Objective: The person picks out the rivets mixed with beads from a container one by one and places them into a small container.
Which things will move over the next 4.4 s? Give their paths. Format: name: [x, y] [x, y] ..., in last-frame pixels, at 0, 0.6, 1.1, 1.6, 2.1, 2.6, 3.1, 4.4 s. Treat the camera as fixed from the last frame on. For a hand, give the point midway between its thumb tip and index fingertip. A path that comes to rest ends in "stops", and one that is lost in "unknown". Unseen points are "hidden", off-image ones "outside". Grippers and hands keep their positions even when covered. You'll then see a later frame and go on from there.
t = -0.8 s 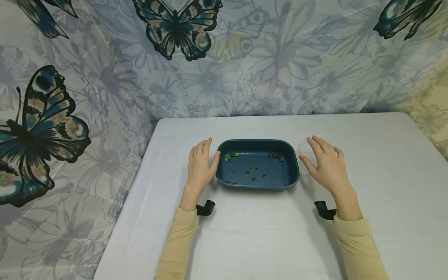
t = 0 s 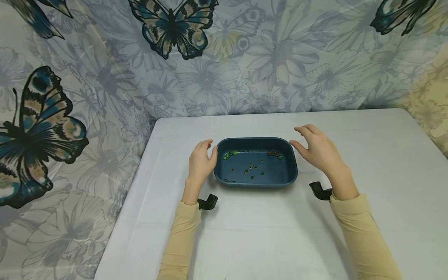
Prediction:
right hand: [300, 136] [290, 141] [283, 145] [279, 148] [276, 148] [273, 148] [271, 151] [265, 162]

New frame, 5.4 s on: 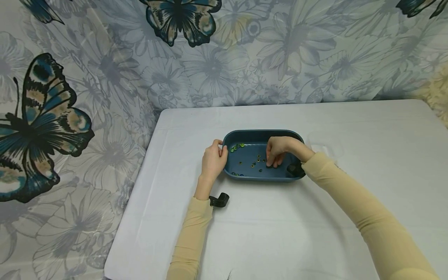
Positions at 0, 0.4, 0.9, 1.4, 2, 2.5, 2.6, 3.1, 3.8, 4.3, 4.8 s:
small metal rivet: [270, 166] [270, 167] [270, 167] [270, 166] [269, 164] [270, 159] [270, 158] [275, 152] [286, 144] [297, 140] [307, 139]
right hand: [275, 164] [275, 165] [275, 166] [276, 165] [275, 162] [276, 157] [277, 155] [282, 150] [293, 143] [305, 138] [314, 138]

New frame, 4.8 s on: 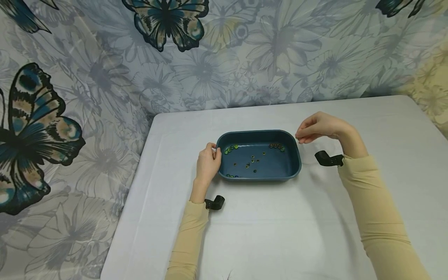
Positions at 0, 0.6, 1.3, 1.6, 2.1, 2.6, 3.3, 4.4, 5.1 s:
small metal rivet: [297, 138] [307, 138] [312, 141] [314, 141] [314, 142] hidden hidden hidden hidden
right hand: [304, 136] [315, 136] [320, 139] stops

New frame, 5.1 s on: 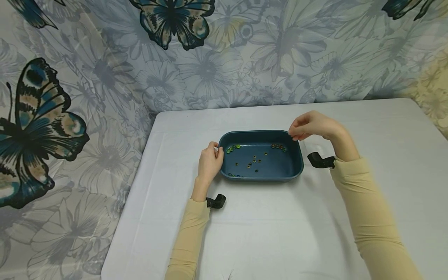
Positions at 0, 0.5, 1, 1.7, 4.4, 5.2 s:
right hand: [296, 133] [285, 134] [278, 137] [273, 142] [270, 153] [270, 154]

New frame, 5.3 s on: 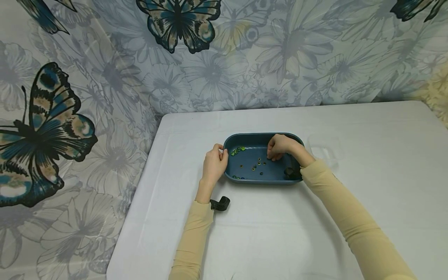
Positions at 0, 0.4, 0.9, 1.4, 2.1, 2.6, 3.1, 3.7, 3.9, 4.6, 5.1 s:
small metal rivet: [269, 158] [269, 158] [269, 157] [270, 154] [273, 151] [278, 149] [284, 147] [293, 145] [296, 144] [303, 141] [310, 141]
right hand: [275, 157] [276, 157] [275, 155] [276, 152] [280, 150] [285, 148] [291, 146] [300, 143] [302, 142] [310, 141] [317, 140]

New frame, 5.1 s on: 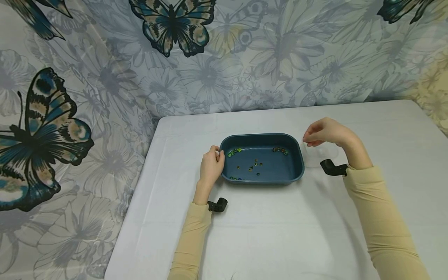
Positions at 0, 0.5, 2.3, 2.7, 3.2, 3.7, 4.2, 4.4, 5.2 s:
small metal rivet: [304, 141] [310, 142] [315, 156] stops
right hand: [311, 140] [317, 141] [322, 143] [320, 141] [315, 138] [309, 138] [300, 140] [296, 141] [288, 143]

